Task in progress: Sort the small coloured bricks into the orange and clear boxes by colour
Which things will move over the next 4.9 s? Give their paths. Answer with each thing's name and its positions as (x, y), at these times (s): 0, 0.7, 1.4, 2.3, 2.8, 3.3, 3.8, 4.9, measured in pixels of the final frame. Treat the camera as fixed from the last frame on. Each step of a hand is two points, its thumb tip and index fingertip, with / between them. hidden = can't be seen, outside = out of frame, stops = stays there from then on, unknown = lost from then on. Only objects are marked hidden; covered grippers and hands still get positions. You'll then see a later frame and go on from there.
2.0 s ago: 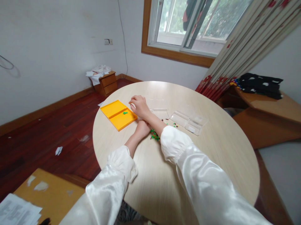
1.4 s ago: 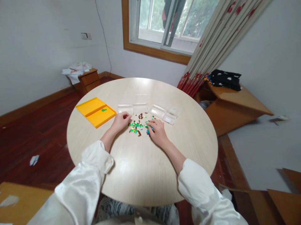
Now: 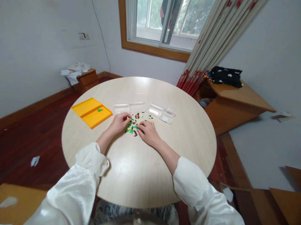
green brick piece: hidden hidden (130, 118) (135, 120) (138, 123) (139, 122) (139, 123) (140, 125)
left hand: (130, 119)/(132, 120) (133, 120)/(133, 118) (135, 119)/(132, 117) (138, 122)/(136, 119) (139, 124)/(138, 121) (140, 124)/(138, 122) (139, 125)/(138, 123) (141, 126)/(139, 125)
right hand: (137, 129)/(135, 128) (140, 128)/(138, 128) (142, 126)/(138, 125) (142, 125)/(139, 125) (142, 124)/(141, 123) (140, 125)/(140, 122) (140, 125)/(141, 122) (140, 125)/(142, 124)

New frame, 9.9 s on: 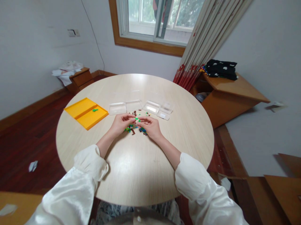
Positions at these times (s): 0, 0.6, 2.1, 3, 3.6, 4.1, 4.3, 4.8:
green brick piece: (137, 119) (137, 119) (134, 124) hidden hidden hidden (91, 123) (91, 123)
left hand: (138, 120)/(136, 118) (138, 119)/(136, 120) (135, 124)/(139, 120) (100, 108)/(102, 105) (96, 114)/(99, 113) (96, 111)/(99, 111) (106, 110)/(109, 110) (140, 123)/(139, 121)
right hand: (136, 124)/(138, 120) (138, 121)/(139, 118) (141, 120)/(136, 116) (133, 132)/(131, 130) (133, 136)/(131, 133) (136, 128)/(135, 131) (138, 124)/(137, 127) (138, 121)/(137, 122)

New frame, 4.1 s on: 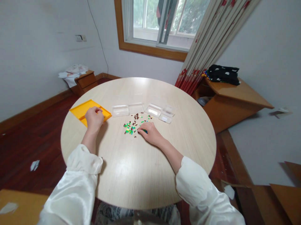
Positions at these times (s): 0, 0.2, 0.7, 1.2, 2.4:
left hand: (100, 112)/(102, 112) (109, 112)/(113, 112) (142, 126)/(141, 124) (133, 118)/(133, 117) (131, 116)/(129, 120)
right hand: (138, 130)/(137, 133) (140, 126)/(139, 129) (140, 124)/(139, 124) (142, 133)/(141, 133) (154, 127)/(149, 128)

